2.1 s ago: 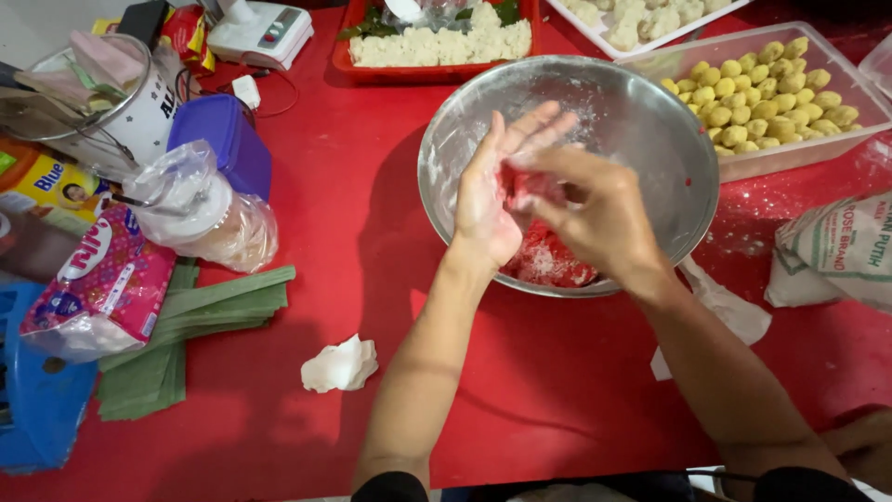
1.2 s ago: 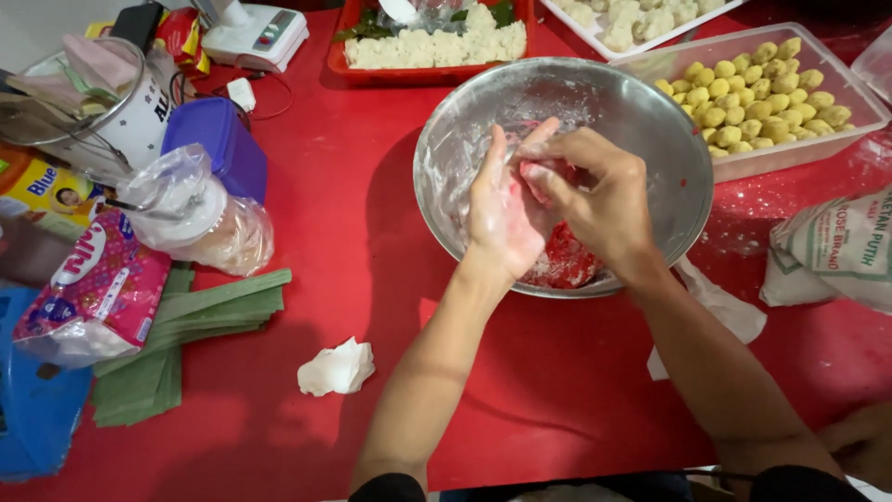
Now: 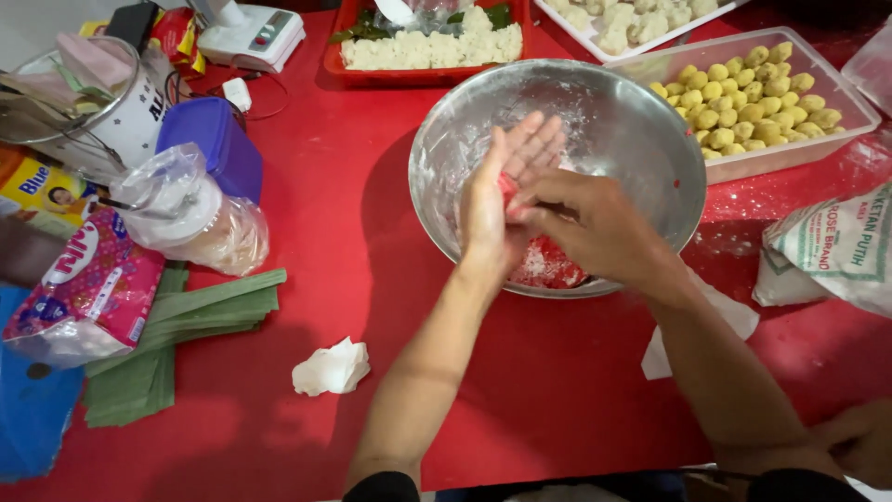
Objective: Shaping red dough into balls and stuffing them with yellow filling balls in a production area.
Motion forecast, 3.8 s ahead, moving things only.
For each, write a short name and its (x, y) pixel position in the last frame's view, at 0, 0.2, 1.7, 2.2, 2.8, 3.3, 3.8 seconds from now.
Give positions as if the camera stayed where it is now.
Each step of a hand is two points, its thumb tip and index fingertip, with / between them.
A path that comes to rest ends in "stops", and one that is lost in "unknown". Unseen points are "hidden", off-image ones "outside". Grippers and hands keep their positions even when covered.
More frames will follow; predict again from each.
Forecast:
red dough piece: (509, 191) (500, 196) (484, 184) (471, 187) (478, 180) (466, 178) (495, 185)
left hand: (495, 130)/(539, 114) (487, 131)/(529, 115) (454, 132)/(502, 104) (449, 136)/(494, 109) (446, 112)/(501, 82) (430, 115)/(498, 84) (442, 119)/(523, 65)
right hand: (517, 216)/(511, 212) (542, 195)/(530, 192) (504, 207)/(486, 190) (513, 211)/(472, 184) (522, 202)/(493, 166) (502, 244)/(471, 182) (507, 193)/(526, 95)

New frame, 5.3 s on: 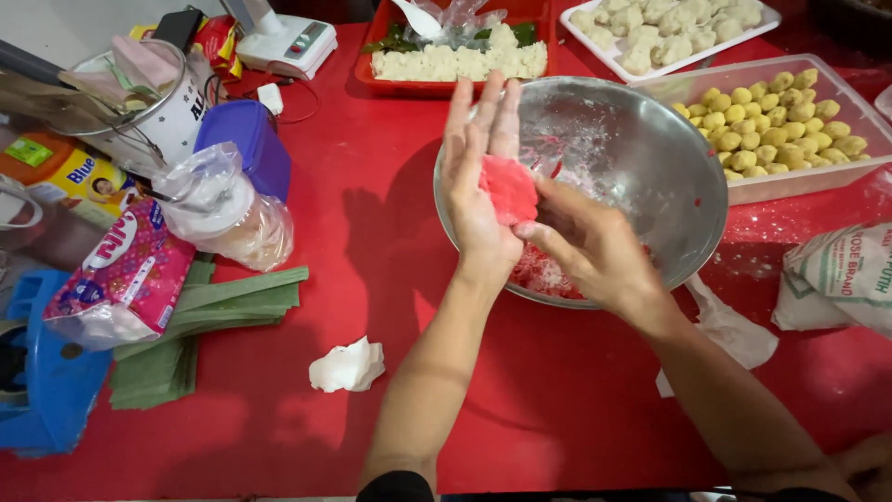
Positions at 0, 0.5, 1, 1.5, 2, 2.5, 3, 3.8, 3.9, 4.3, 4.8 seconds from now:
red dough piece: (509, 190) (520, 209) (533, 199) (524, 192) (521, 200) (514, 211) (524, 219) (514, 218) (515, 202) (517, 200) (489, 198)
left hand: (473, 132)/(471, 84) (485, 127)/(570, 100) (524, 132)/(583, 110) (492, 135)/(550, 110) (496, 119)/(542, 105) (474, 134)/(518, 97) (482, 144)/(559, 125) (474, 140)/(544, 108) (468, 134)/(536, 106) (480, 138)/(542, 109) (461, 137)/(517, 96)
right hand: (524, 230)/(521, 178) (521, 230)/(517, 179) (554, 217)/(550, 194) (525, 209)/(516, 183) (522, 223)/(520, 172) (519, 222)/(503, 187) (522, 227)/(509, 172) (515, 238)/(501, 173) (519, 228)/(507, 173) (534, 211)/(514, 168) (520, 248)/(500, 191)

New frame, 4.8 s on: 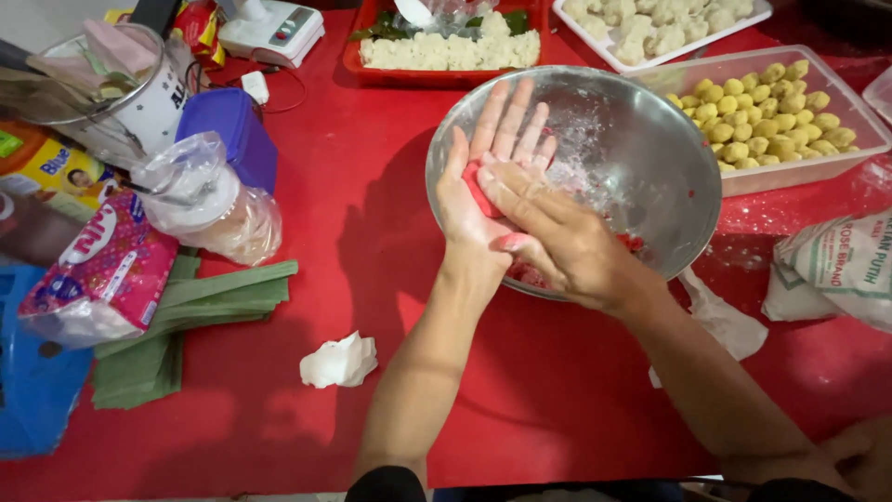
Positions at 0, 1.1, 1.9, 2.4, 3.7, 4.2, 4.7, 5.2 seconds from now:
red dough piece: (481, 190) (484, 180) (495, 180) (504, 181) (512, 179) (514, 187) (514, 188) (517, 196)
yellow filling ball: hidden hidden hidden hidden hidden (547, 192) (523, 193) (514, 184)
left hand: (452, 126)/(509, 84) (472, 110)/(531, 73) (472, 112)/(517, 70) (467, 111)/(513, 86) (480, 104)/(543, 82) (490, 109)/(557, 91) (496, 112)/(559, 95) (528, 140)/(544, 118)
right hand: (513, 240)/(492, 181) (499, 249)/(490, 193) (545, 227)/(507, 194) (541, 192)/(524, 149) (760, 102)/(767, 78) (564, 200)/(566, 167) (532, 204)/(527, 171) (526, 191)/(516, 131)

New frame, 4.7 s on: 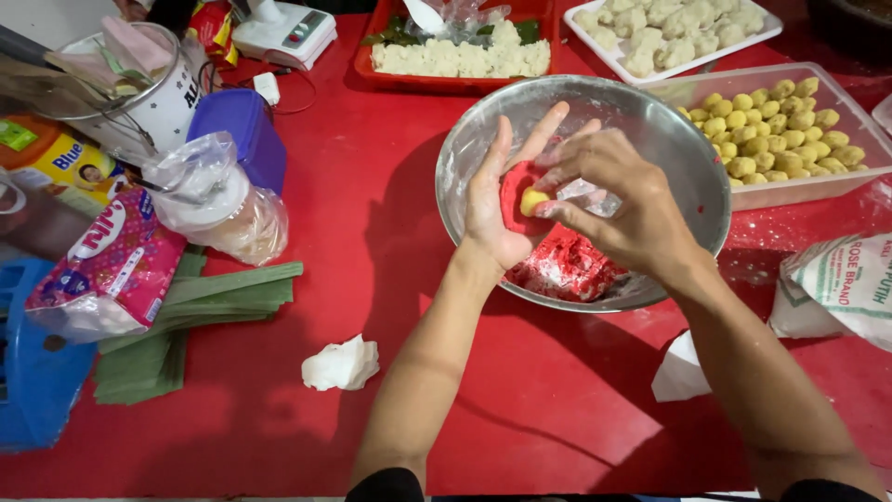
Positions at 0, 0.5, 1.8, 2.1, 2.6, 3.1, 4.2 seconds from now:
red dough piece: (524, 197) (527, 205) (498, 188) (506, 190) (501, 191) (493, 188) (517, 193)
yellow filling ball: (534, 202) (525, 193) (489, 178) (502, 180) (501, 181) (492, 181) (515, 192)
left hand: (509, 121)/(571, 105) (540, 150)/(556, 128) (476, 139)/(502, 90) (491, 138)/(522, 98) (487, 136)/(518, 103) (467, 133)/(505, 90) (486, 136)/(539, 79)
right hand: (542, 214)/(538, 181) (537, 200)/(529, 140) (579, 202)/(579, 189) (540, 213)/(541, 184) (539, 211)/(532, 186) (522, 227)/(522, 194) (537, 204)/(574, 114)

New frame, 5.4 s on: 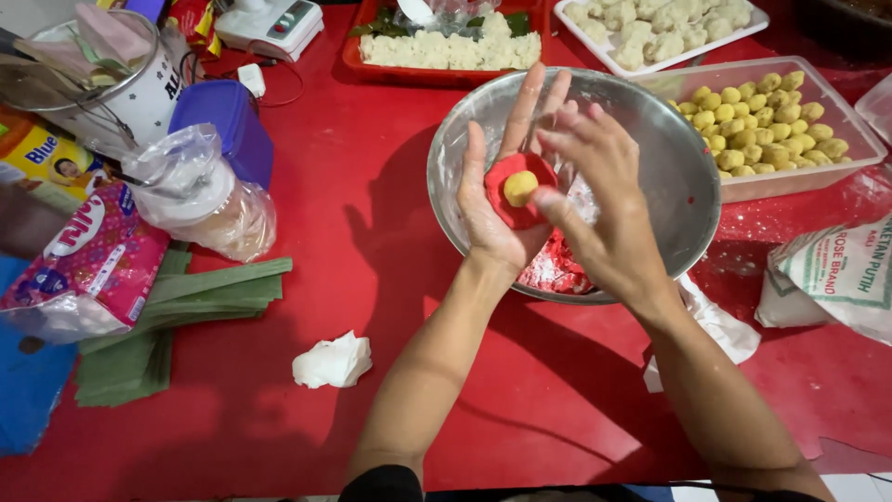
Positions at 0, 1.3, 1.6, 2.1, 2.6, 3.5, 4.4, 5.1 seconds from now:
red dough piece: (520, 191) (525, 202) (517, 197) (501, 187) (518, 193) (502, 187) (502, 183) (511, 182)
yellow filling ball: (520, 188) (529, 202) (524, 202) (502, 186) (533, 200) (500, 182) (499, 175) (509, 181)
left hand: (476, 122)/(542, 71) (547, 153)/(527, 56) (508, 143)/(536, 54) (513, 147)/(507, 57) (493, 126)/(571, 80) (505, 132)/(507, 89) (488, 124)/(504, 92) (483, 111)/(535, 75)
right hand: (539, 190)/(542, 137) (533, 217)/(560, 143) (526, 220)/(548, 164) (531, 217)/(540, 161) (508, 231)/(535, 168) (529, 225)/(521, 177) outside (859, 135)/(877, 96)

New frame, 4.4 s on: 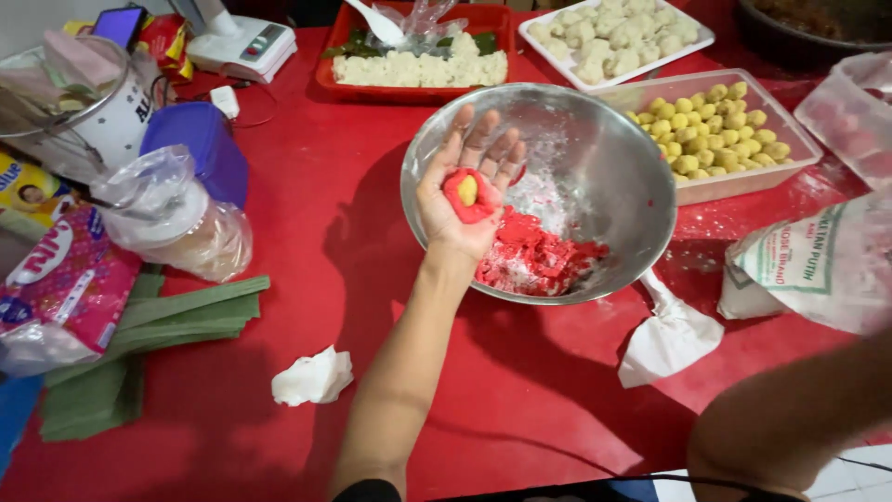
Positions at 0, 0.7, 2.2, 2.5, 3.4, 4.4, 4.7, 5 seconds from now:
red dough piece: (471, 197) (478, 196) (503, 216) (494, 216) (492, 213) (495, 215) (508, 223) (501, 224)
yellow filling ball: (468, 190) (477, 195) (510, 217) (501, 218) (497, 215) hidden hidden hidden
left hand: (455, 141)/(468, 111) (448, 129)/(495, 95) (471, 144)/(523, 123) (467, 136)/(531, 116) (465, 135)/(520, 110) (474, 138)/(518, 100) (482, 139)/(538, 120) (466, 137)/(524, 125)
right hand: (836, 103)/outside (784, 143)/(796, 109) (506, 237)/(494, 167) (509, 243)/(494, 192) (501, 228)/(482, 184) (503, 234)/(491, 189) (496, 243)/(488, 205) (492, 249)/(479, 197)

